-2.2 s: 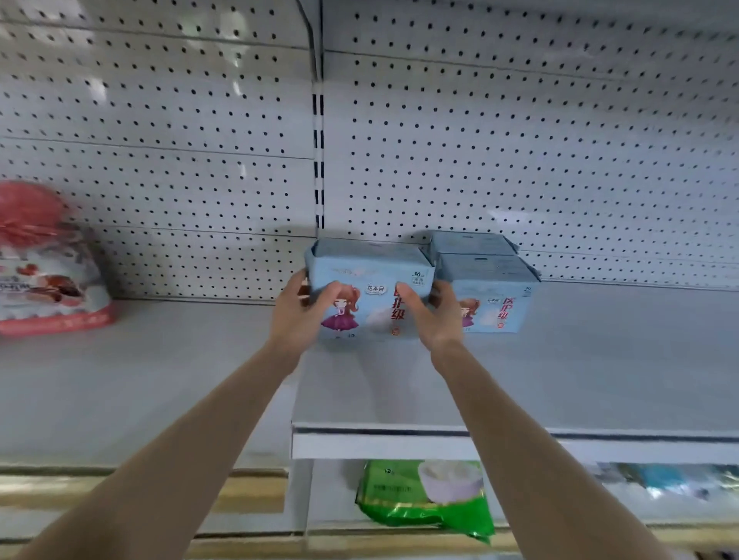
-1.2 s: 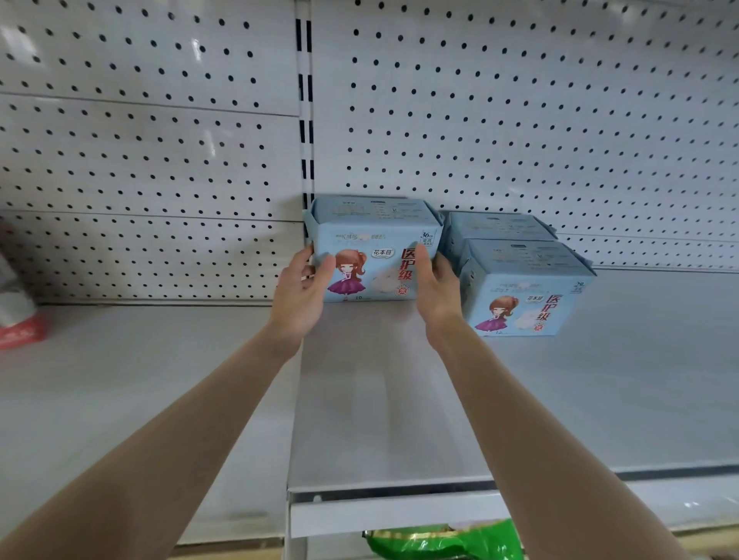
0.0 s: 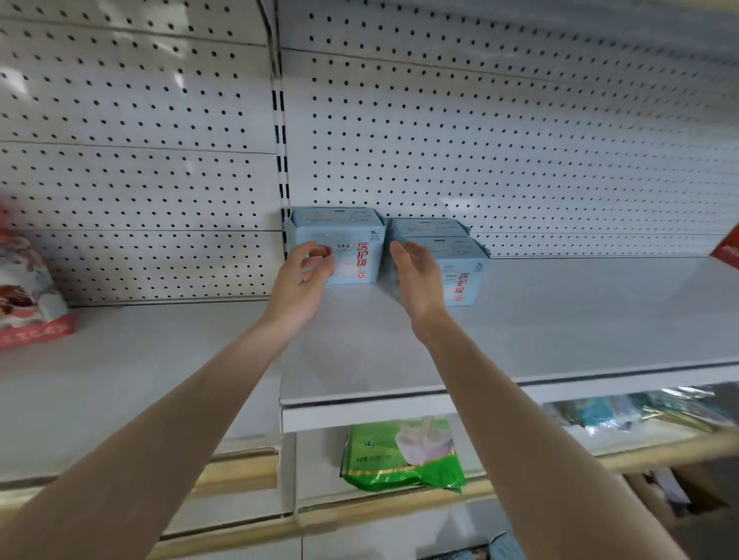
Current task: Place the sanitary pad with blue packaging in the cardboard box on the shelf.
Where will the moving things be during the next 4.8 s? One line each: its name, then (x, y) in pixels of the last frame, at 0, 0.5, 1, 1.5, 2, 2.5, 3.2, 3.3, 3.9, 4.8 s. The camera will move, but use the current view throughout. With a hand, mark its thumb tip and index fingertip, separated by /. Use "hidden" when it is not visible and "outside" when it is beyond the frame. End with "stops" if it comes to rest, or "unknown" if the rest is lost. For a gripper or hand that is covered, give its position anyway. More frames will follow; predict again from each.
left hand: (331, 258)/(324, 244) (558, 241)/(522, 205) outside outside outside outside outside outside outside outside
right hand: (394, 243)/(401, 244) (676, 225)/(648, 225) outside outside outside outside outside/(585, 556) outside/(587, 558) (667, 550)/(660, 553) outside

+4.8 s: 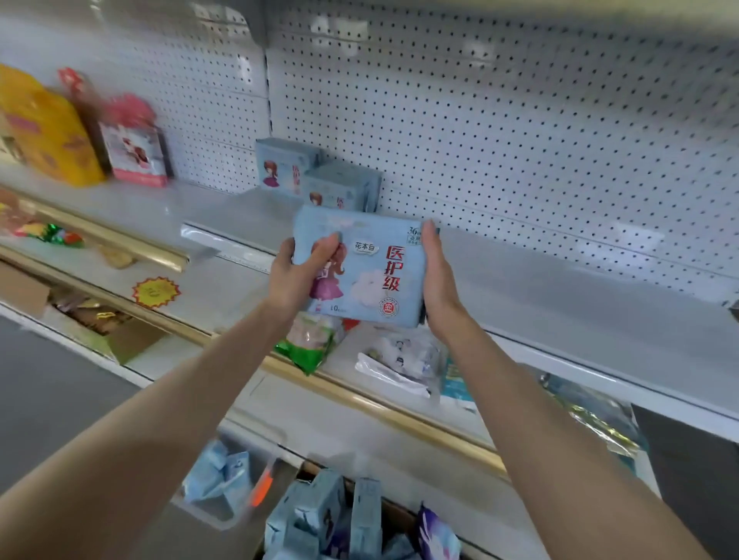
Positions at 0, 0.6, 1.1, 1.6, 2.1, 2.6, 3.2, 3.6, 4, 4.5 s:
large blue sanitary pad pack: (360, 267) (173, 154) (120, 137) (193, 146) (236, 148) (239, 148) (233, 145) (234, 135) stops
left hand: (335, 243)/(322, 246) (115, 109)/(125, 125) (81, 100)/(87, 111) (166, 120)/(171, 128) (216, 135)/(207, 134) (216, 138)/(216, 133) (208, 138)/(206, 132) (195, 120)/(203, 119) (202, 114)/(215, 109) (262, 243)/(265, 224)
right hand: (422, 228)/(390, 249) (213, 114)/(225, 140) (156, 112)/(149, 135) (222, 127)/(225, 147) (262, 138)/(273, 151) (265, 144)/(278, 155) (262, 147)/(274, 158) (241, 126)/(253, 139) (246, 125)/(264, 139) (312, 252)/(328, 261)

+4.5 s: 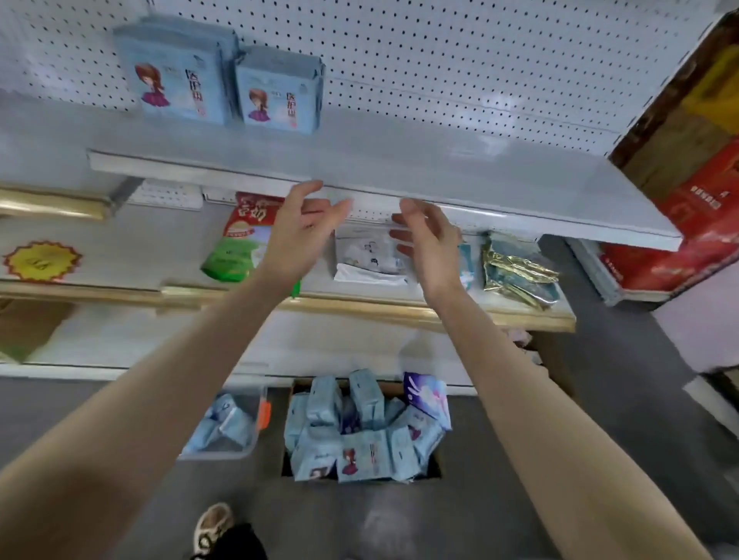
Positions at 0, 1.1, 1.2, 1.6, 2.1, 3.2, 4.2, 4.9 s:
small blue sanitary pad pack: (315, 453) (315, 453) (315, 453) (315, 453) (332, 466) (352, 458) (354, 450) (349, 447)
large blue sanitary pad pack: (297, 419) (297, 419) (297, 419) (297, 419) (297, 419) (297, 419) (297, 419) (304, 442)
left hand: (346, 201)/(325, 182) (350, 390)/(335, 391) (350, 405)/(336, 405) (347, 449)/(330, 452) (338, 474)/(316, 470) (356, 452)/(338, 443) (330, 438)/(341, 447) (310, 455)/(293, 465)
right hand: (398, 200)/(400, 207) (398, 379)/(400, 385) (391, 393)/(393, 399) (385, 431)/(391, 439) (380, 458)/(393, 454) (370, 445)/(381, 440) (361, 432)/(361, 436) (356, 432)/(358, 433)

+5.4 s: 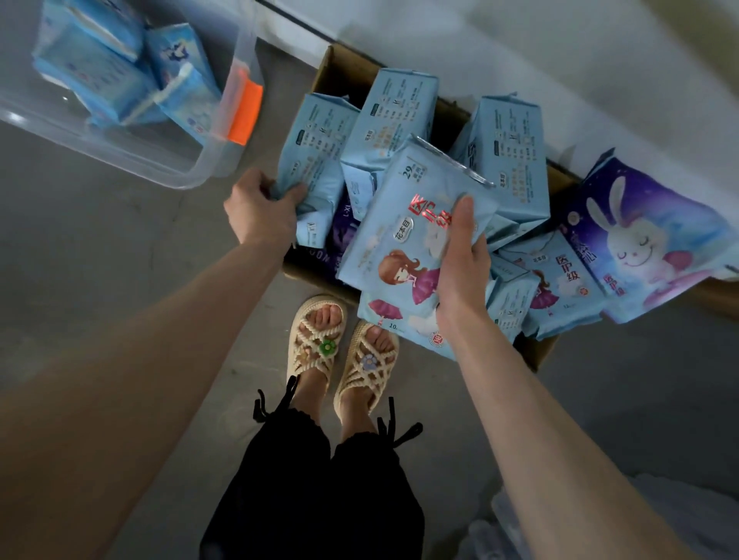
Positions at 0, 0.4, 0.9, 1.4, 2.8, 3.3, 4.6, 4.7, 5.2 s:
small blue sanitary pad pack: (418, 226) (424, 250) hidden hidden hidden hidden hidden hidden hidden
large blue sanitary pad pack: (315, 159) (270, 142) hidden hidden hidden hidden hidden hidden hidden
left hand: (300, 181)/(279, 192) (239, 187)/(189, 215) unknown
right hand: (456, 204)/(447, 206) (472, 202)/(471, 202) unknown

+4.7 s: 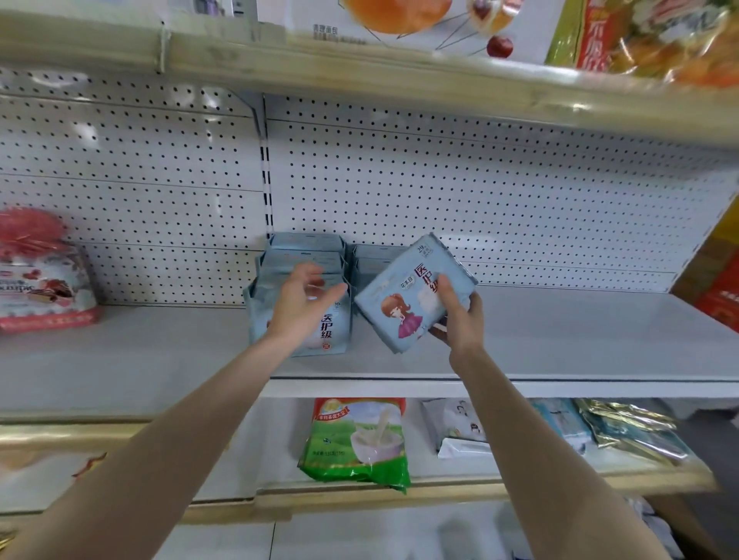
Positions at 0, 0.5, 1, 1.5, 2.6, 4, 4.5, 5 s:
small blue sanitary pad pack: (415, 292) (449, 291) (444, 325) (418, 314) (413, 312) (398, 305) stops
large blue sanitary pad pack: (298, 316) (298, 316) (298, 316) (298, 316) (298, 316) (305, 312) (288, 299) (288, 299)
left hand: (344, 286)/(324, 271) (420, 306)/(399, 288) (429, 328)/(412, 310) (407, 309)/(389, 288) (389, 317)/(381, 312) (265, 302)/(267, 301) (340, 297)/(327, 294) (544, 427)/(520, 418)
right hand: (437, 277)/(450, 281) (499, 288)/(487, 305) (481, 321)/(478, 318) (450, 304)/(447, 310) (445, 308)/(446, 313) (351, 304)/(350, 312) (409, 309)/(407, 314) (596, 422)/(587, 418)

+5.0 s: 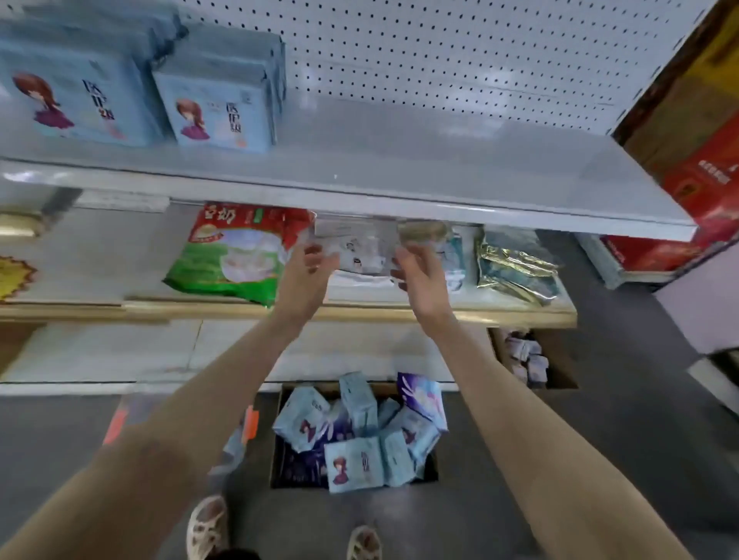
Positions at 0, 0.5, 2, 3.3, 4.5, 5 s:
large blue sanitary pad pack: (353, 464) (353, 464) (367, 484) (347, 313) (42, 94) (60, 146)
left hand: (336, 249)/(324, 244) (392, 388)/(375, 384) (352, 470)/(343, 478) (332, 289)/(312, 301) outside outside
right hand: (394, 248)/(398, 249) (437, 382)/(435, 382) (377, 464)/(384, 476) (373, 282)/(369, 289) (60, 48)/(92, 71) (80, 122)/(107, 118)

